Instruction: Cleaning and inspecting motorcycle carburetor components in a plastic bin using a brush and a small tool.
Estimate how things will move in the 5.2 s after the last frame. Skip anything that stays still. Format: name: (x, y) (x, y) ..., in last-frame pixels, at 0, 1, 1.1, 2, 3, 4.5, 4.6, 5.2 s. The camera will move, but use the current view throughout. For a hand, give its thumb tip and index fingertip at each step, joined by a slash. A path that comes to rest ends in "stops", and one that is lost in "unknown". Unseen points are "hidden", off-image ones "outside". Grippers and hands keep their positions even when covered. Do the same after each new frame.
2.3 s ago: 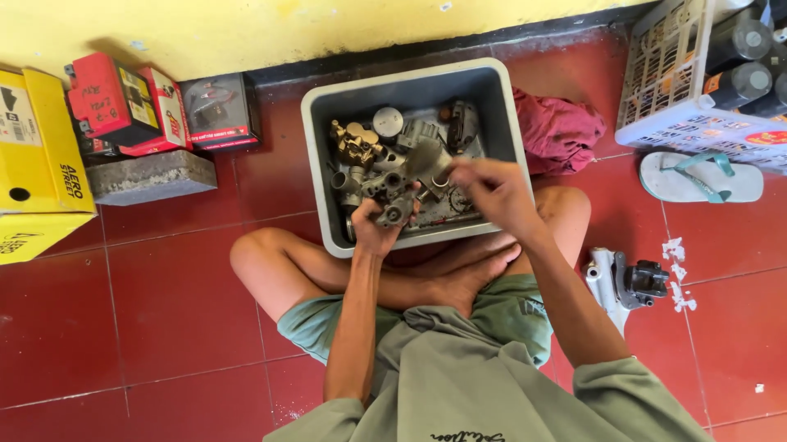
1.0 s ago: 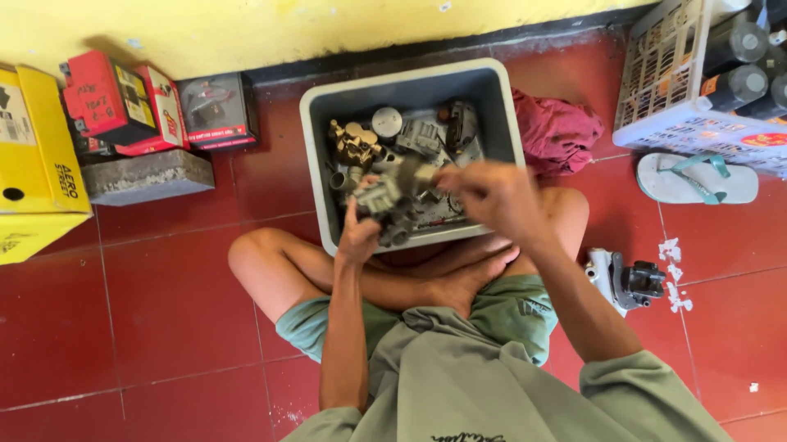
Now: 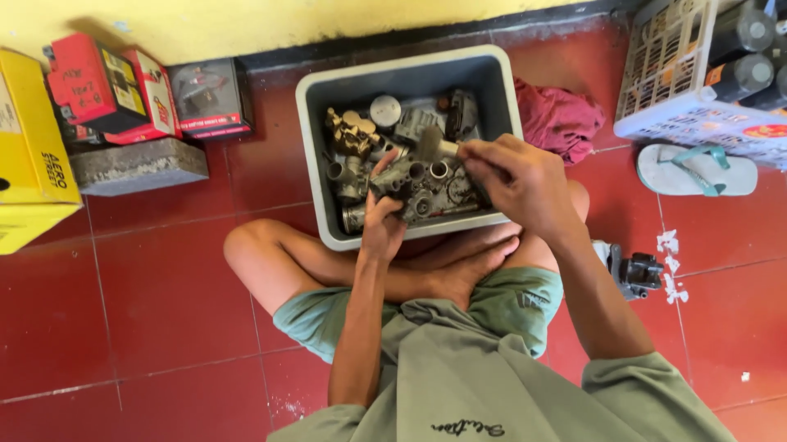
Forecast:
orange-handled paintbrush: (465, 153) (437, 198) (443, 192) (462, 158) (461, 175) (446, 189) (452, 192) (448, 198)
gray metal carburetor body: (398, 189) (407, 201) (406, 195) (395, 196) (404, 209) (399, 197) (399, 198) (393, 197)
left hand: (402, 200)/(392, 148) (388, 172)/(406, 160) (394, 169)/(406, 158) (384, 182)/(396, 157) (394, 208)/(408, 169) (385, 184)/(394, 163) (386, 186)/(396, 165) (376, 189)/(388, 168)
right hand: (470, 164)/(463, 154) (449, 196)/(435, 192) (460, 199)/(446, 191) (464, 175)/(460, 160) (465, 182)/(461, 178) (441, 186)/(445, 209) (452, 194)/(441, 193) (446, 207)/(441, 197)

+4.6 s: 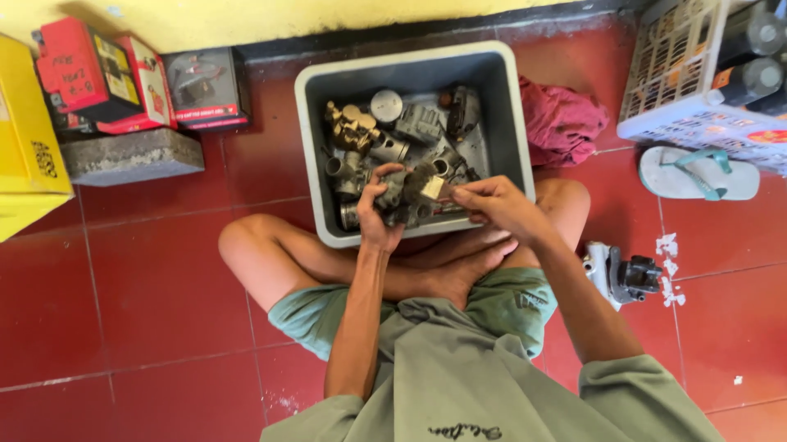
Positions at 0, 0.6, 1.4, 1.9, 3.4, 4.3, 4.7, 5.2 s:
orange-handled paintbrush: (453, 193) (449, 199) (459, 165) (484, 164) (426, 198) (436, 221) (415, 222) (414, 216)
left hand: (385, 185)/(396, 164) (375, 187)/(388, 166) (421, 193)/(375, 142) (433, 200)/(391, 164) (430, 213)/(398, 175) (410, 202)/(384, 169) stops
right hand: (453, 195)/(442, 193) (447, 208)/(442, 198) (464, 174)/(460, 162) (505, 173)/(520, 156) (404, 197)/(419, 207) (419, 223)/(407, 209) (386, 261)/(392, 226) (389, 219)/(390, 217)

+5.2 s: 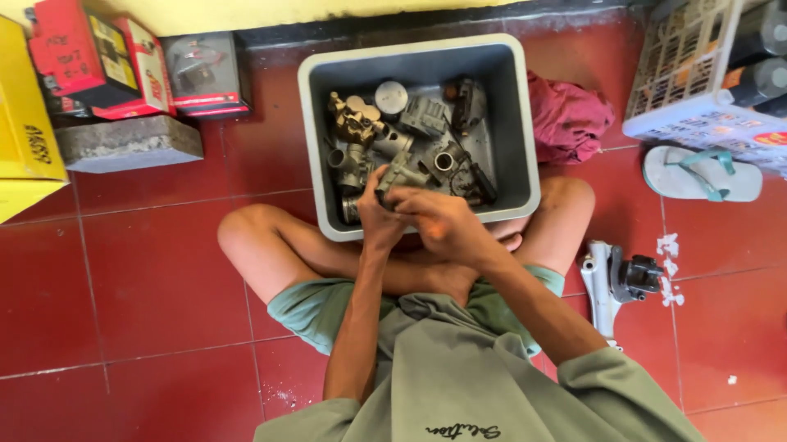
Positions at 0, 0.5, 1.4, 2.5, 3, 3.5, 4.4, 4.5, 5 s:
orange-handled paintbrush: (421, 214) (461, 144) (479, 166) (525, 163) (477, 242) (456, 254) (482, 209) (485, 213) (534, 183)
gray metal carburetor body: (401, 182) (407, 191) (404, 206) (403, 193) (411, 195) (411, 195) (395, 203) (390, 206) (405, 193)
left hand: (412, 200)/(387, 166) (427, 201)/(397, 169) (393, 206)/(393, 180) (435, 217)/(390, 175) (419, 200)/(398, 170) (443, 211)/(394, 175) (356, 184)/(386, 160) (354, 181)/(379, 157) (363, 186)/(409, 164)
right hand: (395, 216)/(396, 214) (427, 158)/(437, 162) (457, 168)/(467, 160) (509, 161)/(503, 160) (445, 250)/(440, 238) (420, 264)/(424, 259) (456, 208)/(465, 204) (462, 213)/(471, 209) (515, 177)/(525, 173)

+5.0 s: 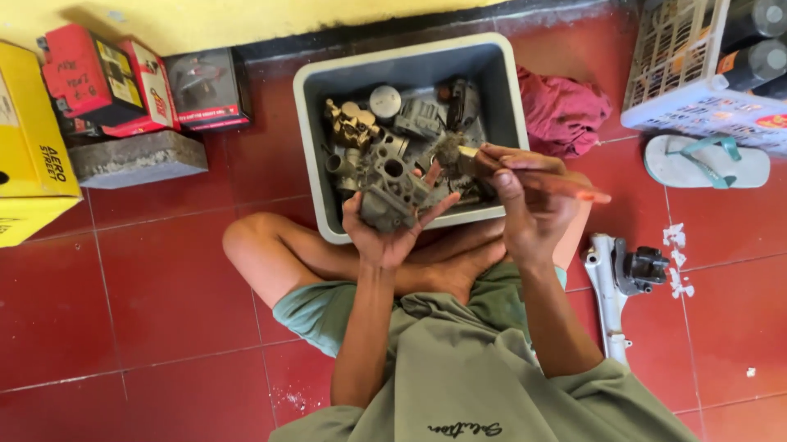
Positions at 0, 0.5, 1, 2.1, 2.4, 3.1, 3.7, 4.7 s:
orange-handled paintbrush: (516, 174) (482, 180) (484, 156) (476, 195) (477, 194) (465, 177) (509, 150) (457, 144)
gray metal carburetor body: (396, 192) (404, 203) (409, 208) (410, 198) (411, 199) (408, 176) (413, 145) (404, 152)
left hand: (354, 187)/(399, 163) (366, 197)/(418, 164) (383, 209)/(421, 186) (389, 203)/(397, 208) (389, 197)/(411, 192) (386, 162)/(408, 153) (440, 177)/(390, 127) (410, 172)/(390, 133)
right hand: (498, 170)/(507, 165) (469, 171)/(483, 184) (467, 157)/(472, 155) (471, 215)/(458, 209) (500, 252)/(454, 212) (472, 237)/(452, 183) (510, 145)/(518, 140) (434, 152)/(450, 147)

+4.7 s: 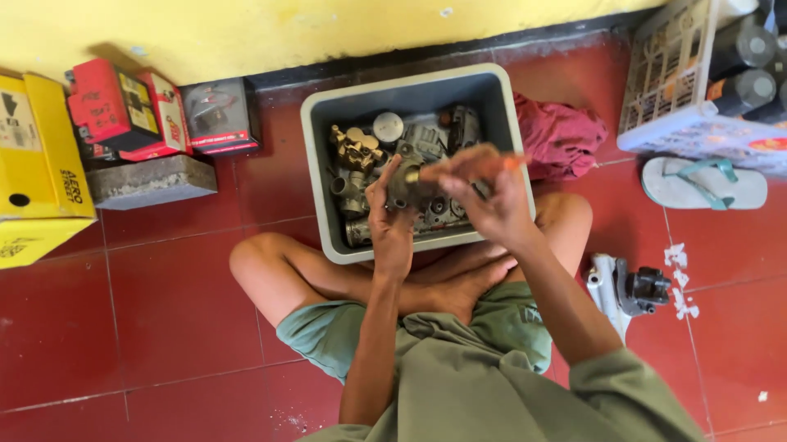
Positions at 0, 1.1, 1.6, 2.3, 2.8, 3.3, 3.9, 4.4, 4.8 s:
orange-handled paintbrush: (455, 172) (490, 198) (490, 194) (487, 193) (494, 194) (464, 190) (422, 226) (446, 200) (471, 177)
gray metal carburetor body: (406, 178) (444, 112) (446, 114) (442, 121) stops
silver metal piston: hidden hidden hidden (396, 220) (396, 195) (389, 203) (396, 209) (386, 199) (391, 204)
left hand: (411, 197)/(392, 161) (438, 123)/(449, 113) (448, 119)/(451, 110) (397, 242)/(400, 207) (388, 205)/(387, 183) (422, 214)/(391, 186) (420, 224)/(398, 194) (372, 191)/(371, 179) (389, 207)/(375, 184)
right hand: (433, 180)/(449, 175) (484, 193)/(488, 199) (485, 191)/(489, 198) (482, 190)/(488, 201) (486, 183)/(489, 187) (461, 201)/(454, 188) (409, 234)/(409, 225) (451, 196)/(446, 190) (460, 179)/(458, 177)

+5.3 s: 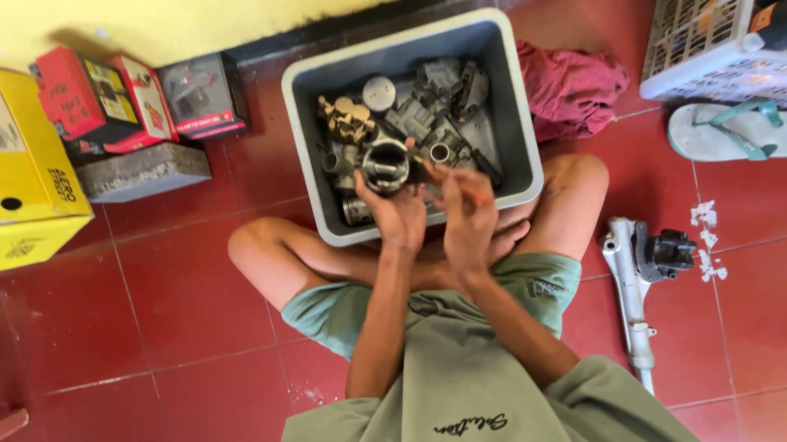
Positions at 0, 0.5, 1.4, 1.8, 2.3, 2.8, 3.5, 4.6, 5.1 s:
orange-handled paintbrush: (443, 178) (461, 176) (442, 172) (463, 168) (486, 161) (474, 167) (469, 157) (472, 158) (455, 152)
silver metal piston: (386, 166) (385, 157) (385, 157) (395, 168) (394, 169) (384, 171) (394, 167) (391, 173) (399, 175)
left hand: (352, 162)/(385, 148) (354, 156)/(365, 142) (354, 149)/(371, 138) (373, 159)/(383, 141) (389, 177)/(375, 145) (381, 178)/(362, 150) (417, 189)/(380, 143) (419, 183)/(377, 141) (426, 183)/(373, 140)
right hand: (449, 175)/(451, 178) (475, 162)/(475, 166) (445, 185)/(441, 183) (499, 167)/(490, 171) (501, 161)/(508, 160) (487, 165)/(497, 162) (498, 157)/(498, 148) (483, 179)/(483, 171) (465, 171)/(461, 164)

